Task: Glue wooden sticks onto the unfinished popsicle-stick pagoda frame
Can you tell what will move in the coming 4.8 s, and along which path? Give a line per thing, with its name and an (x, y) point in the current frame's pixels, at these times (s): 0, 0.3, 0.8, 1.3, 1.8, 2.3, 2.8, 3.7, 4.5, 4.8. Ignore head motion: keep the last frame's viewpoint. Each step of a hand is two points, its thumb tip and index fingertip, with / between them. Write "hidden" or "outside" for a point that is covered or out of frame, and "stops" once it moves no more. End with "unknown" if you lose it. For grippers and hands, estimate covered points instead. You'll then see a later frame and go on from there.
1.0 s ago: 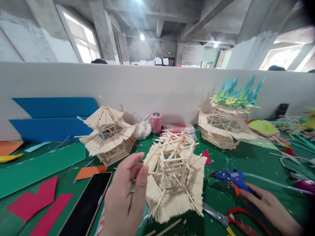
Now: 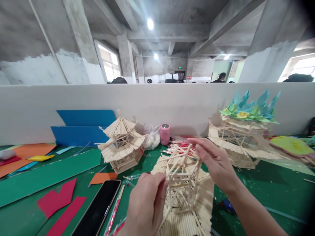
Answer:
thin wooden stick: (179, 161) (180, 160) (177, 161) (177, 161) (179, 160) (180, 161) (179, 172) (179, 161) stops
left hand: (163, 184)/(168, 180) (160, 183)/(165, 180) (162, 181)/(167, 178) (161, 180)/(167, 177) (164, 179)/(170, 178) (164, 176)/(169, 175) (163, 195)/(167, 192) (164, 184)/(168, 182) (167, 181)/(170, 179) (167, 181)/(171, 180)
right hand: (197, 147)/(188, 141) (192, 147)/(183, 146) (189, 145)/(181, 148) (189, 144)/(181, 148) (191, 147)/(182, 147) (196, 148)/(190, 137) (185, 172)/(177, 173) (196, 146)/(186, 140) stops

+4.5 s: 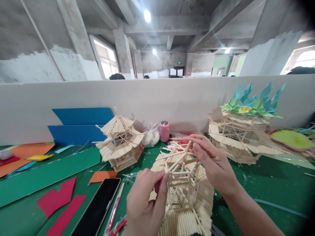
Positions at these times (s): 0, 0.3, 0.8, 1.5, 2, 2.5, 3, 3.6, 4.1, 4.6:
right hand: (194, 146)/(184, 140) (194, 146)/(184, 140) (194, 146)/(183, 139) (194, 147)/(182, 143) (194, 147)/(182, 142) (193, 147)/(181, 143) (192, 149)/(182, 145) (190, 152)/(181, 146) (189, 152)/(180, 144) (187, 156)/(180, 145)

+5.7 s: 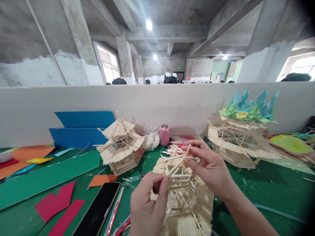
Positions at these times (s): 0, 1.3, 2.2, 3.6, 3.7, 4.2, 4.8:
thin wooden stick: (180, 163) (180, 162) (180, 163) (180, 162) (180, 162) (188, 152) (188, 152)
left hand: (168, 181)/(170, 183) (161, 188)/(168, 181) (158, 185)/(162, 177) (166, 183)/(169, 181) (166, 183)/(169, 181) (164, 186)/(163, 175) (141, 217)/(142, 203)
right hand: (186, 159)/(181, 149) (186, 160)/(181, 148) (187, 160)/(181, 149) (186, 159)/(181, 150) (186, 160)/(181, 149) (193, 156)/(187, 145) (227, 185)/(226, 167)

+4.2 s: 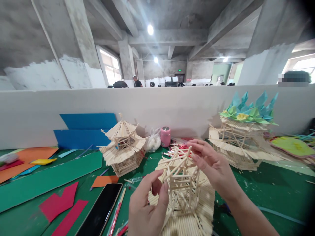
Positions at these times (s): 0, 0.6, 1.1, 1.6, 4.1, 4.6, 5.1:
unfinished wooden stick pagoda frame: (184, 196) (184, 196) (184, 196) (179, 187) (179, 182) stops
thin wooden stick: (181, 164) (181, 164) (181, 164) (181, 164) (181, 164) (175, 156) (176, 156)
left hand: (166, 185)/(165, 175) (144, 216)/(144, 202) (146, 220)/(152, 203) (140, 170)/(148, 168) unknown
right hand: (194, 156)/(188, 146) (227, 185)/(226, 168) (214, 186)/(212, 171) (224, 225)/(219, 201) (181, 174)/(179, 167) (187, 154)/(181, 147) (186, 155)/(179, 148)

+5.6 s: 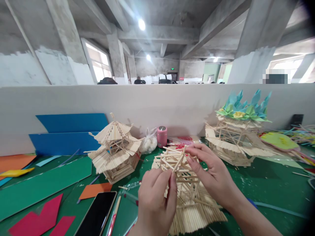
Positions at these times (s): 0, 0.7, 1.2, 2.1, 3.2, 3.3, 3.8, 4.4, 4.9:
thin wooden stick: (180, 161) (179, 160) (178, 163) (180, 164) (178, 166) stops
left hand: (172, 179)/(176, 176) (173, 177)/(176, 176) (170, 182)/(171, 174) (172, 188)/(175, 177) (170, 189)/(173, 184) (171, 190)/(173, 184) (171, 190)/(173, 187) stops

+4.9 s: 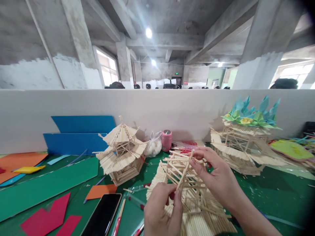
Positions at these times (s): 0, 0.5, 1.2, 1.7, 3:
left hand: (177, 193)/(182, 194) (166, 182)/(168, 173) (167, 167)/(171, 161) (167, 167)/(171, 160) (164, 182)/(167, 171)

